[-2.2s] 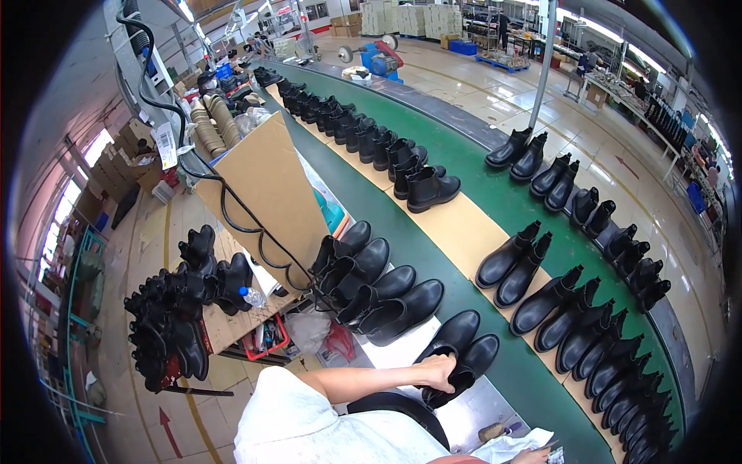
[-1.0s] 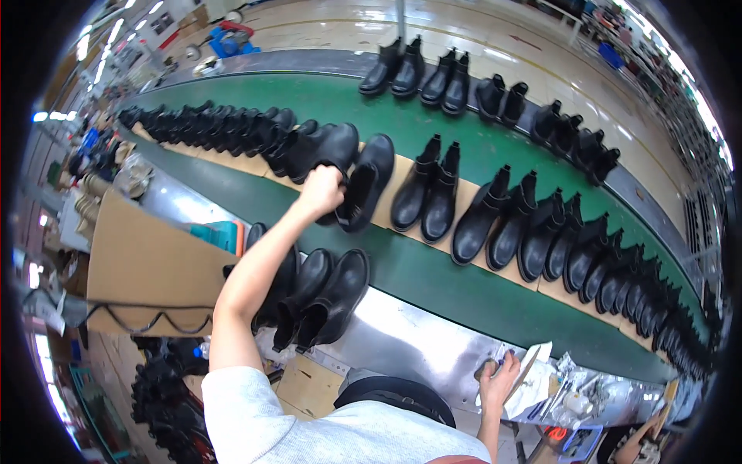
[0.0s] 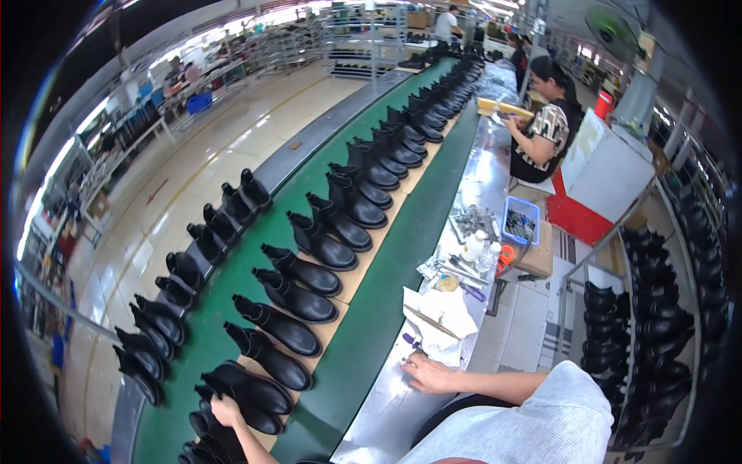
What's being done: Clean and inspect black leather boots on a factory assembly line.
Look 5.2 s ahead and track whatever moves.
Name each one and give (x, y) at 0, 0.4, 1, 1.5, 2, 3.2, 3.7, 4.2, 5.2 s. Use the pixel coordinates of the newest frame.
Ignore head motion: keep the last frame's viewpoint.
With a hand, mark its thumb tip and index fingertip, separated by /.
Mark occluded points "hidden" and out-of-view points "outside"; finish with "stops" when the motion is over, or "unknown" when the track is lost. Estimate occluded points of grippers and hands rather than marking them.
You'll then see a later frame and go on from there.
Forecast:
black leather ankle boot: (248, 409) (280, 413) (372, 426) (381, 420) (372, 419) (357, 416) (372, 435) (389, 456) (389, 456)
black leather ankle boot: (257, 389) (310, 425) (399, 404) (376, 387) (380, 380) (382, 382) (409, 383) (381, 418) (398, 420)
left hand: (221, 397)/(214, 395) (257, 435)/(253, 429) (395, 436)/(390, 430) (334, 454)/(356, 432) (337, 447)/(355, 427) (345, 435)/(353, 416) (371, 432)/(376, 421) (335, 441)/(308, 436) (331, 405)/(334, 387)
right hand: (414, 382)/(404, 368) (412, 383)/(402, 371) (415, 388)/(412, 385) (392, 381)/(392, 396) (397, 377)/(390, 388) (392, 365)/(381, 376) (401, 361)/(391, 387) (380, 400)/(377, 392) (403, 397)/(399, 398)

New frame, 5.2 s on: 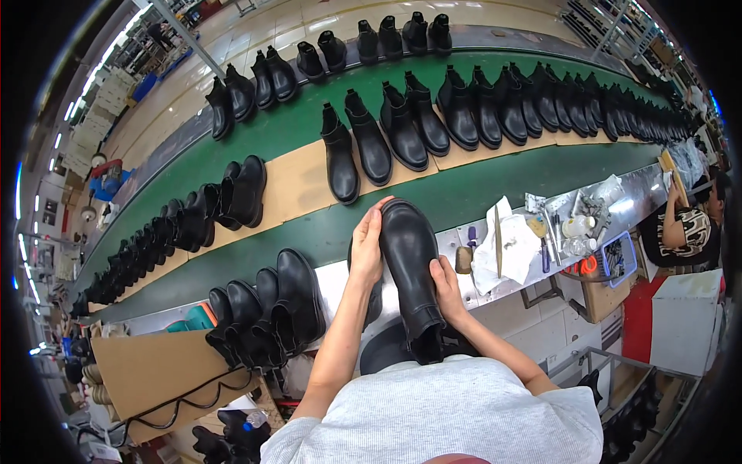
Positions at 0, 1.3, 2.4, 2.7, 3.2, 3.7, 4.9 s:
black leather ankle boot: (413, 273) (400, 282) hidden hidden (395, 276) (399, 278) (428, 282)
white cloth: (509, 242) (509, 242) (506, 231) (526, 229) (554, 293) (575, 272) (454, 244)
thin wooden-handled brush: (497, 241) (499, 226) (498, 238) stops
left hand: (378, 209)/(394, 201) (371, 202)/(374, 202) unknown
right hand: (434, 262)/(427, 264) (482, 248)/(494, 240) (506, 231)/(502, 229) (546, 231)/(543, 237) (572, 279)/(577, 276) (587, 257)/(594, 260) (459, 256)/(451, 248)

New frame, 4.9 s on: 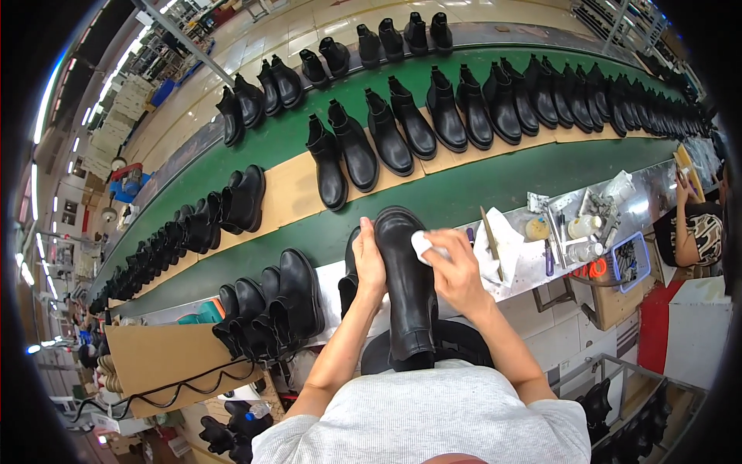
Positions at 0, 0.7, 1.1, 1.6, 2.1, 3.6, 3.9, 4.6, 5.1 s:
black leather ankle boot: (408, 284) (410, 289) (414, 292) (429, 303) (421, 298) (402, 283) (403, 283) (415, 293) (414, 304)
white cloth: (424, 246) (417, 234) (426, 239) (434, 220) (424, 222) (417, 237) (421, 237) (419, 221) (438, 215)
left hand: (363, 219)/(393, 229) (364, 222)/(387, 239) (374, 221)/(391, 244) (366, 222)/(406, 220) (369, 223)/(408, 227) (353, 218)/(387, 217) (355, 219)/(385, 220) (360, 220)/(385, 222) (347, 224)/(383, 217)
right hand: (436, 258)/(426, 250) (424, 258)/(415, 246) (426, 265)/(411, 253) (421, 266)/(410, 255) (431, 254)/(418, 239) (426, 257)/(415, 239) (430, 255)/(417, 235) (412, 250)/(401, 235) (402, 256)/(391, 241)

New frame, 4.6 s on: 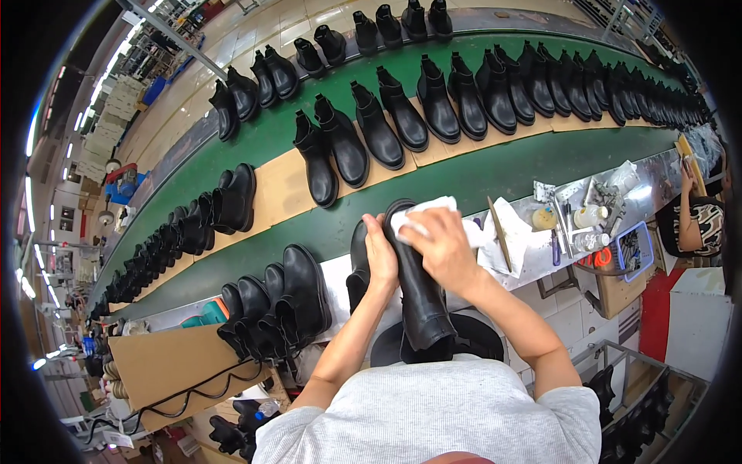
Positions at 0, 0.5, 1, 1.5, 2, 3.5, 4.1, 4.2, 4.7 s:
white cloth: (427, 216) (442, 211) (436, 206) (450, 207) (443, 233) (415, 215) (422, 242) (427, 220) (423, 240)
left hand: (363, 215)/(389, 215) (350, 219)/(386, 210) (345, 213)/(392, 205) (345, 210)/(396, 204) (368, 211)/(398, 209) (380, 212)/(410, 221) stops
right hand: (418, 245)/(407, 230) (408, 251)/(397, 236) (395, 244)/(394, 233) (402, 227)/(399, 210) (420, 255)/(407, 238) (433, 240)/(417, 221) (436, 257)/(419, 242) (438, 247)/(421, 230) (436, 255)/(418, 239)

